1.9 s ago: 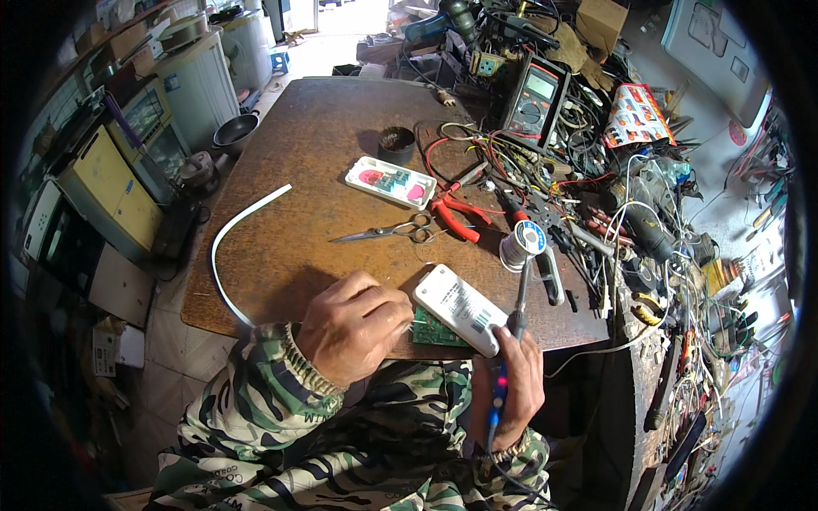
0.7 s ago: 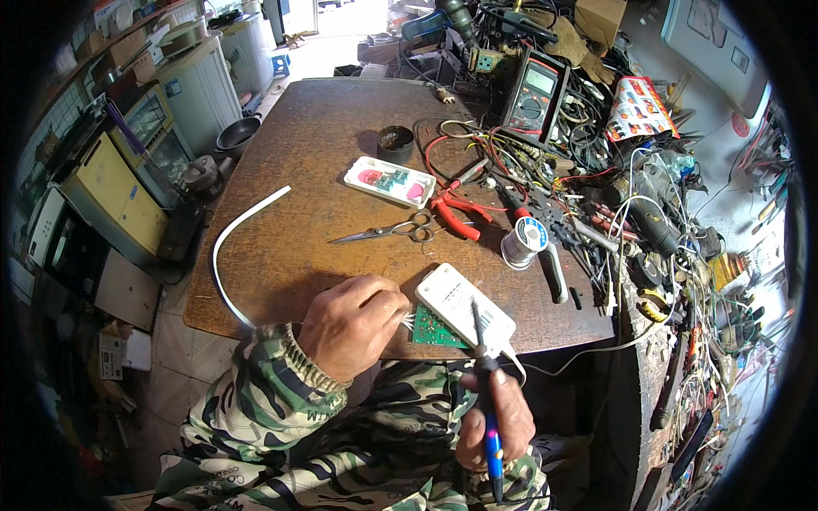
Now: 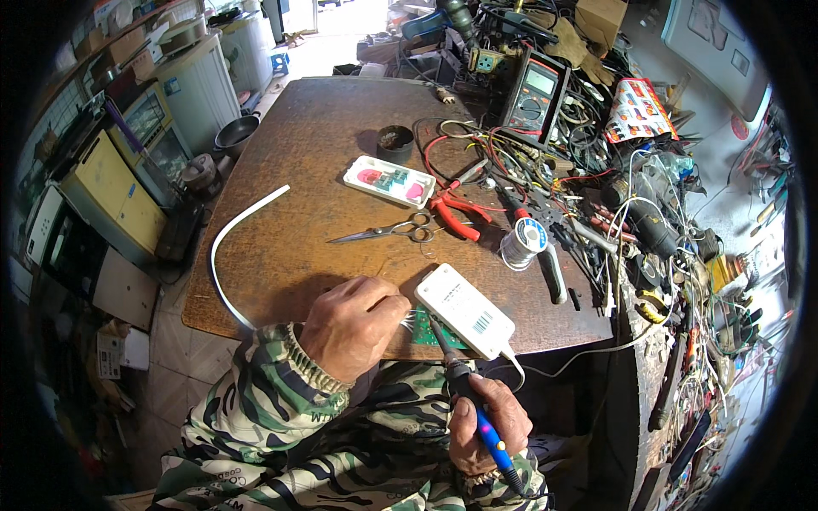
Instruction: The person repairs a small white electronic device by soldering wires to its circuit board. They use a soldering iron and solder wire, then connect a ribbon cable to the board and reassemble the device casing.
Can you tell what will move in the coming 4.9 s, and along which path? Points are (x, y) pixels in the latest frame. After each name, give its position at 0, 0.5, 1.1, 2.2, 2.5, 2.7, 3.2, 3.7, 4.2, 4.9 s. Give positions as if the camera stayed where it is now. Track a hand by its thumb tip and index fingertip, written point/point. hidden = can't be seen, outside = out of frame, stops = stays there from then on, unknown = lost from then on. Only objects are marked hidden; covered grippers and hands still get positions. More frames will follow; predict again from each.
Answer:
left hand: (395, 316)/(402, 306) (395, 317)/(404, 305) (394, 319)/(405, 307) (398, 318)/(406, 306) (399, 318)/(407, 306) (398, 318)/(407, 306) (398, 310)/(406, 301) (391, 301)/(399, 289) (391, 309)/(405, 299) (398, 312)/(405, 299)

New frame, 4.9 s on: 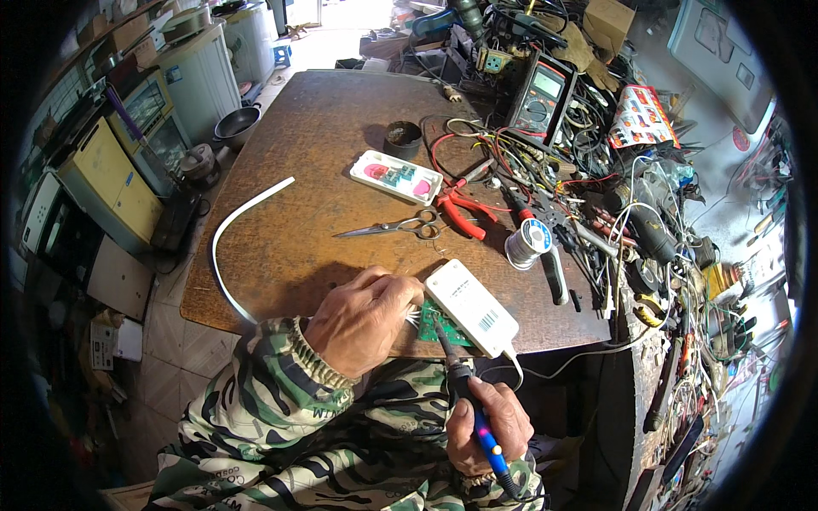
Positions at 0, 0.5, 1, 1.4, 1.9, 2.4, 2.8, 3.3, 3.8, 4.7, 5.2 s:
blue soldering iron: (470, 404) (470, 400) (468, 398) (467, 398) (467, 397) (468, 397) (468, 398) (468, 398) (468, 398) (526, 402) (480, 416)

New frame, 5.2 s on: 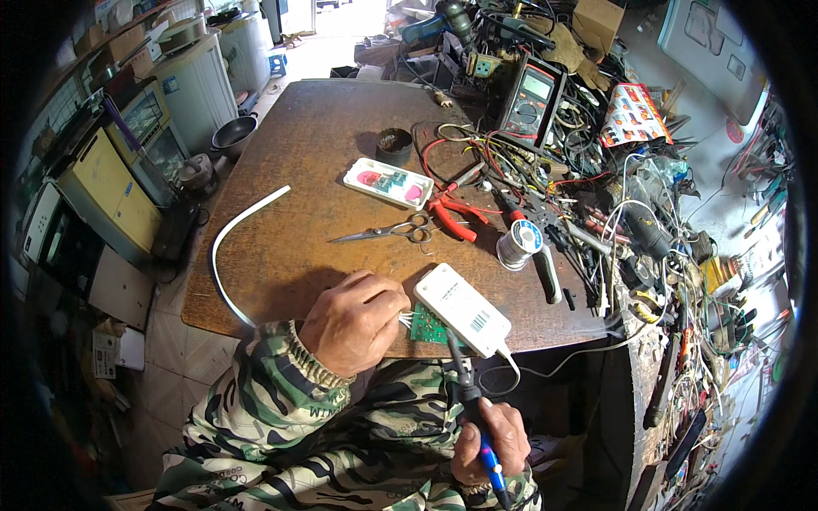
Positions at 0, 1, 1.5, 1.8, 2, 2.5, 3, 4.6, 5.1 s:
blue soldering iron: (474, 415) (457, 403) (457, 403) (457, 403) (460, 404) (467, 419) (457, 423) hidden hidden
right hand: (468, 423)/(485, 399) (444, 401)/(461, 377) (444, 401)/(460, 377) (442, 403)/(460, 378) (446, 403)/(465, 377) (458, 419)/(473, 396) (442, 422)/(462, 401) unknown

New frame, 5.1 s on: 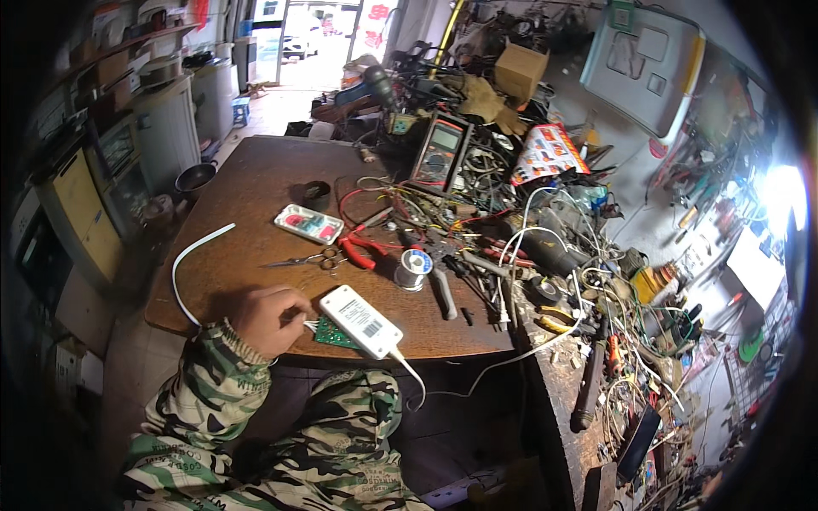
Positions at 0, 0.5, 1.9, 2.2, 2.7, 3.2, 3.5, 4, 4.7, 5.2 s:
white device casing with barcode label: (360, 321) (360, 321) (376, 303) (356, 295) (341, 248) (334, 250) stops
green circuit board: (334, 333) (334, 333) (362, 310) (347, 292) (337, 243) (332, 246) (333, 246) stops
white flat ribbon cable: (187, 313) (187, 313) (198, 311) (233, 270) (237, 241) (237, 239) (238, 237) (243, 235) stops
left hand: (299, 315)/(303, 311) (303, 309)/(307, 293) (310, 328)/(314, 275) (285, 284)/(294, 264) (298, 225)/(298, 215) (317, 235)/(324, 242) (321, 244)/(327, 239) (304, 216)/(317, 230) (307, 223)/(305, 225) (309, 228)/(310, 229)

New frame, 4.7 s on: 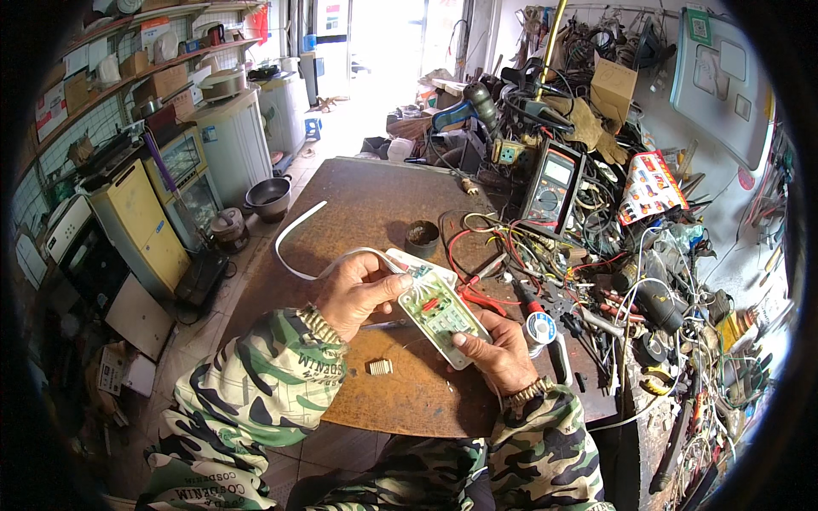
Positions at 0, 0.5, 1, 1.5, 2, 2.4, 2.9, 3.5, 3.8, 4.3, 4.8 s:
white device casing with barcode label: (444, 318) (446, 321) (447, 322) (428, 341) (450, 348) (438, 345) stops
green circuit board: (444, 318) (446, 321) (447, 322) (428, 341) (449, 348) (437, 344) stops
white flat ribbon cable: (322, 275) (323, 276) (319, 266) (299, 252) (312, 276) (344, 259) (372, 275) (303, 295) (296, 293) stops
small ribbed cable strain-relief sleeve: (380, 367) (380, 367) (380, 367) (380, 367) (380, 367) (420, 329) (472, 276) (429, 296) (436, 290) (429, 291) (430, 292)
left hand: (406, 278)/(402, 278) (408, 283)/(407, 282) (378, 247)/(394, 255) (256, 180)/(268, 184) (262, 175)/(271, 165) (361, 234)/(371, 207) (365, 278)/(374, 270) (410, 301)/(418, 279) (399, 289)/(414, 271) (397, 291)/(412, 272) (402, 294)/(414, 277)
right hand: (453, 336)/(446, 322) (446, 347)/(445, 323) (448, 343)/(448, 321) (442, 361)/(440, 331) (474, 359)/(472, 322) (395, 375)/(383, 356) (470, 281)/(467, 258) (424, 303)/(427, 270) (437, 299)/(434, 278) (437, 299)/(434, 287) (439, 296)/(431, 288)

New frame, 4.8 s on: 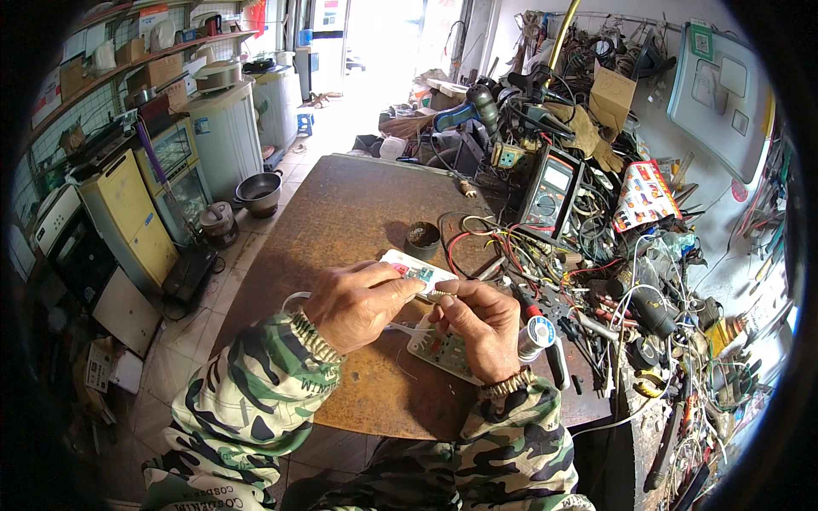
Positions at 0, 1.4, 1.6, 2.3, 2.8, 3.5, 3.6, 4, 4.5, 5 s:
white flat ribbon cable: (297, 295) (298, 294) (298, 293) (300, 292) (301, 293) (301, 290) (303, 289) (306, 289) (388, 267) (424, 213)
small ribbed cable strain-relief sleeve: (436, 296) (453, 291) (453, 291) (439, 298) (426, 298) (436, 295) (429, 301) (410, 310) (375, 270) (383, 236)
left hand: (406, 297)/(419, 281) (407, 299)/(409, 284) (408, 299)/(408, 286) (413, 311)/(417, 288) (417, 315)/(428, 280) (409, 306)/(413, 297) (409, 308)/(415, 297) (415, 320)/(425, 288) (390, 275)/(391, 258) (394, 249)/(384, 249)
right hand: (443, 300)/(435, 292) (449, 298)/(453, 274) (454, 295)/(458, 273) (435, 308)/(449, 278) (427, 308)/(436, 281) (448, 297)/(448, 294) (439, 303)/(440, 297) (427, 308)/(426, 308) (570, 233)/(554, 246) (617, 211)/(603, 214)

